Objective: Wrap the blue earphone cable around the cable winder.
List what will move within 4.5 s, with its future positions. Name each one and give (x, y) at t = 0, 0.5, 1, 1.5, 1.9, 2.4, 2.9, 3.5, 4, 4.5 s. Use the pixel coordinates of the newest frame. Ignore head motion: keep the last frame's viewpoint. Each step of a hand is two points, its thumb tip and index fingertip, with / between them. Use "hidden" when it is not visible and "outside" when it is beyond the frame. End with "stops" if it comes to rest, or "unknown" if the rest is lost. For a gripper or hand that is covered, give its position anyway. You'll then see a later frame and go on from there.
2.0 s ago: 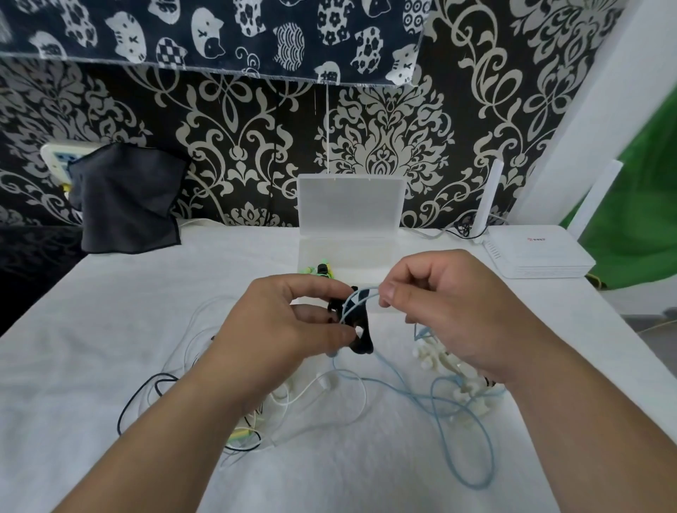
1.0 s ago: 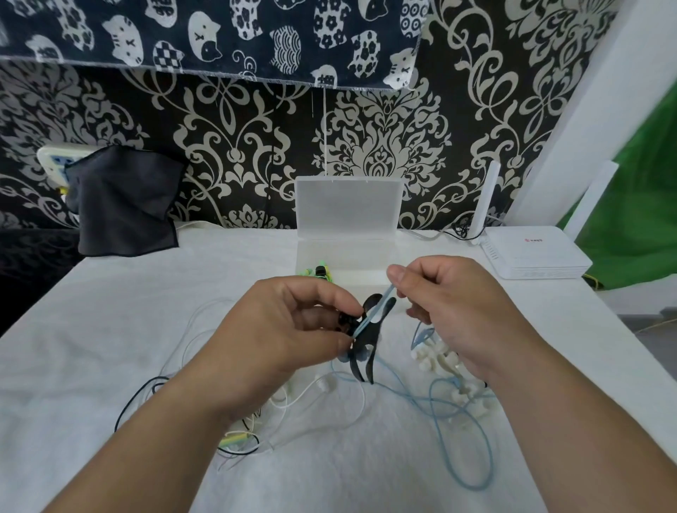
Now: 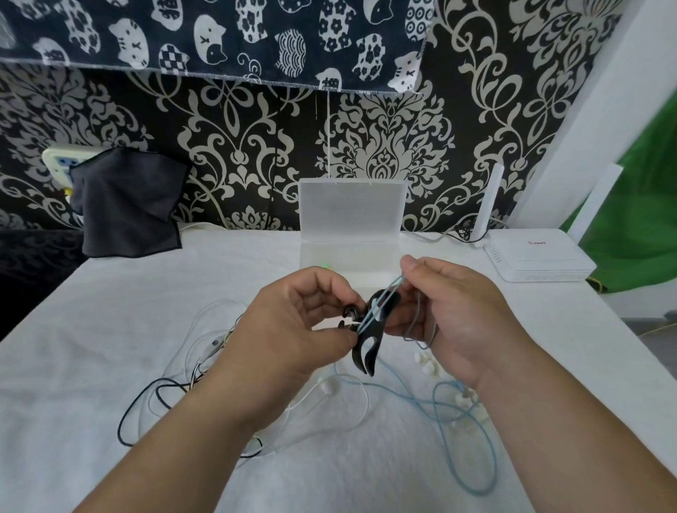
black cable winder: (371, 331) (374, 340) (349, 295) (333, 296) (327, 288) (353, 322) (331, 302) (351, 318) (363, 340) (342, 296)
left hand: (355, 344)/(361, 305) (356, 357)/(372, 322) (345, 319)/(337, 281) (320, 304)/(322, 283) (319, 298)/(325, 280) (335, 322)/(372, 288) (314, 309)/(347, 298) (335, 323)/(368, 319) (348, 338)/(385, 337) (331, 310)/(329, 285)
right hand: (397, 258)/(401, 289) (398, 256)/(420, 296) (355, 299)/(384, 343) (336, 348)/(339, 378) (351, 338)/(346, 357) (381, 289)/(393, 302) (452, 271)/(449, 279) (432, 345)/(424, 301) (394, 279)/(391, 297) (346, 330)/(345, 368)

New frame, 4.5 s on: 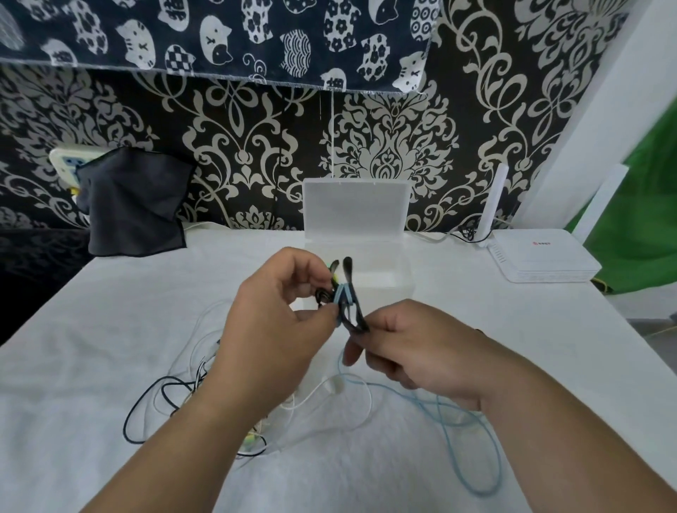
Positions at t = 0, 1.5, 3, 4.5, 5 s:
black cable winder: (347, 296) (376, 326) (377, 346) (354, 323) (377, 328)
left hand: (335, 310)/(334, 284) (359, 334)/(373, 307) (357, 348)/(387, 332) (337, 330)/(367, 286) (367, 341)/(363, 286)
right hand: (351, 330)/(349, 368) (388, 307)/(379, 327) (374, 297)/(389, 312) (379, 307)/(384, 335) (390, 273)/(388, 306)

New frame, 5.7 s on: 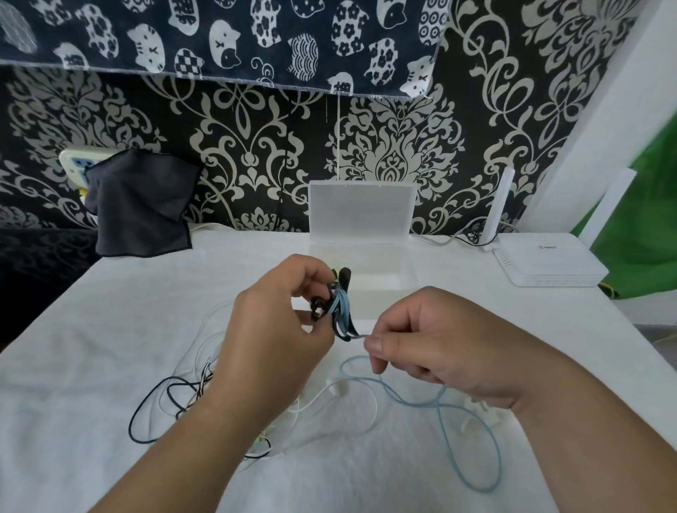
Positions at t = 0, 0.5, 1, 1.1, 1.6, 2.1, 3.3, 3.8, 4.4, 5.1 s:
black cable winder: (342, 305) (386, 338) (349, 301) (348, 301) (379, 340) (340, 292) (370, 346) (310, 300) (340, 314) (354, 305)
blue earphones: (428, 404) (433, 387) (427, 409) (427, 407) (380, 340) (340, 292) (372, 350) (313, 298) (341, 317) (353, 303)
left hand: (331, 316)/(342, 285) (372, 345)/(375, 299) (338, 315)/(328, 280) (334, 314)/(332, 281) (362, 344)/(374, 305) (333, 306)/(345, 276) (349, 345)/(391, 336) (298, 310)/(323, 282) (318, 328)/(348, 310) (333, 317)/(345, 259)
right hand: (360, 343)/(375, 373) (407, 266)/(403, 291) (363, 337)/(367, 379) (364, 339)/(370, 385) (397, 279)/(396, 300) (351, 334)/(348, 370) (392, 302)/(394, 296) (446, 287)/(441, 310) (507, 230)/(488, 233) (345, 313)/(339, 342)

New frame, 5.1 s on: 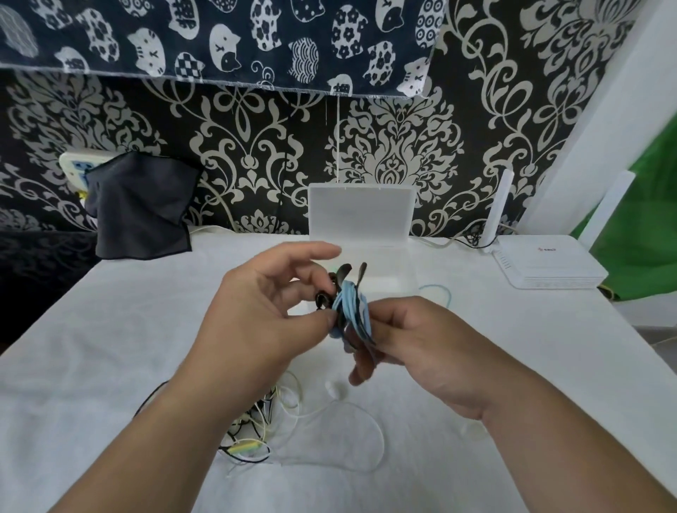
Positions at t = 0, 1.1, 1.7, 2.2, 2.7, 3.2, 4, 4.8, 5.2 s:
black cable winder: (353, 309) (387, 335) (346, 304) (380, 350) (366, 308) (347, 315) (349, 321) (375, 325) (365, 312)
blue earphones: (352, 307) (388, 333) (346, 305) (381, 350) (365, 307) (347, 317) (349, 321) (373, 323) (363, 312)
left hand: (332, 320)/(345, 263) (369, 347)/(387, 299) (332, 314)/(352, 286) (362, 353)/(386, 333) (354, 325)/(360, 278) (329, 323)/(358, 295) (335, 334)/(366, 310) (360, 337)/(372, 296) (348, 328)/(358, 289)
right hand: (345, 317)/(339, 346) (404, 280)/(400, 302) (361, 348)/(365, 393) (398, 282)/(406, 318) (361, 324)/(365, 363) (365, 327)/(371, 358) (350, 338)/(368, 368) (400, 281)/(394, 307) (360, 331)/(359, 368)

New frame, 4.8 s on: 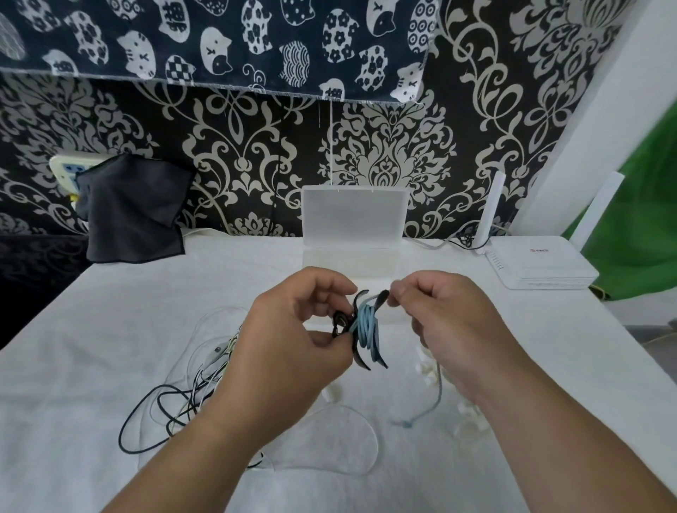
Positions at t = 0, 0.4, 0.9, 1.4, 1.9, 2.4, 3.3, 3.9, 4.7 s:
black cable winder: (367, 328) (357, 315) (343, 332) (372, 348) (323, 307) (341, 346) (345, 321) (341, 314) (349, 308)
blue earphones: (366, 326) (355, 315) (342, 332) (372, 347) (322, 307) (341, 348) (347, 319) (338, 314) (344, 311)
left hand: (353, 340)/(363, 299) (340, 331)/(350, 292) (327, 339)/(353, 301) (356, 354)/(371, 310) (311, 317)/(318, 286) (321, 351)/(357, 315) (363, 333)/(352, 300) (356, 322)/(352, 306) (363, 322)/(354, 301)
right hand: (393, 283)/(386, 309) (353, 334)/(352, 371) (350, 331)/(348, 363) (397, 285)/(396, 309) (342, 360)/(328, 381) (352, 346)/(351, 364) (365, 299)/(366, 308) (363, 307)/(355, 298) (376, 290)/(375, 283)

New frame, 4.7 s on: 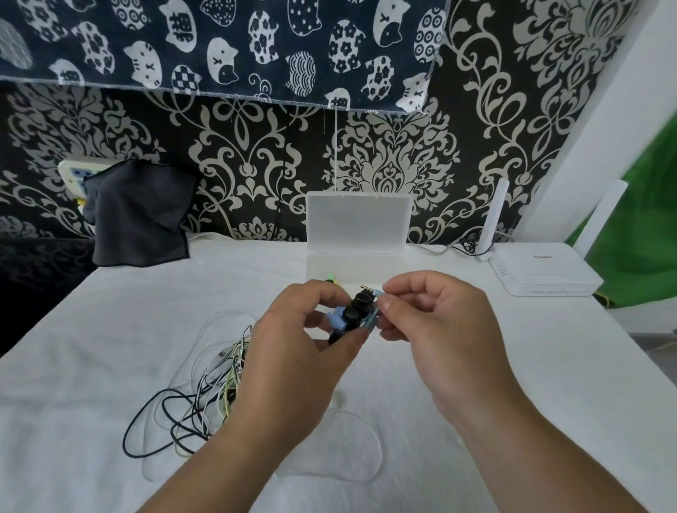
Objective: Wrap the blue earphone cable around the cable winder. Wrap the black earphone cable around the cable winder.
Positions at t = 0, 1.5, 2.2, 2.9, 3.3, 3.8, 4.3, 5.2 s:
black cable winder: (354, 314) (349, 308) (352, 314) (329, 336) (355, 274) (342, 289) (327, 293) (327, 293)
blue earphones: (349, 317) (340, 314) (345, 319) (328, 341) (349, 276) (337, 293) (327, 298) (327, 298)
black earphones: (179, 413) (179, 413) (179, 413) (179, 413) (179, 413) (179, 413) (179, 413) (249, 301)
tangled bunch of white and green earphones: (226, 383) (226, 383) (226, 383) (226, 383) (226, 383) (226, 383) (226, 383) (206, 408)
left hand: (368, 328)/(360, 308) (364, 339)/(359, 314) (345, 313)/(334, 309) (322, 326)/(311, 331) (261, 285)/(258, 278) (220, 289)/(213, 272) (224, 327)/(231, 326) (265, 333)/(260, 336)
right hand: (381, 297)/(380, 290) (365, 309)/(360, 311) (359, 323)/(366, 319) (335, 336)/(326, 322) (349, 280)/(357, 262) (355, 293)/(362, 291) (316, 341)/(307, 353) (355, 253)/(356, 257)

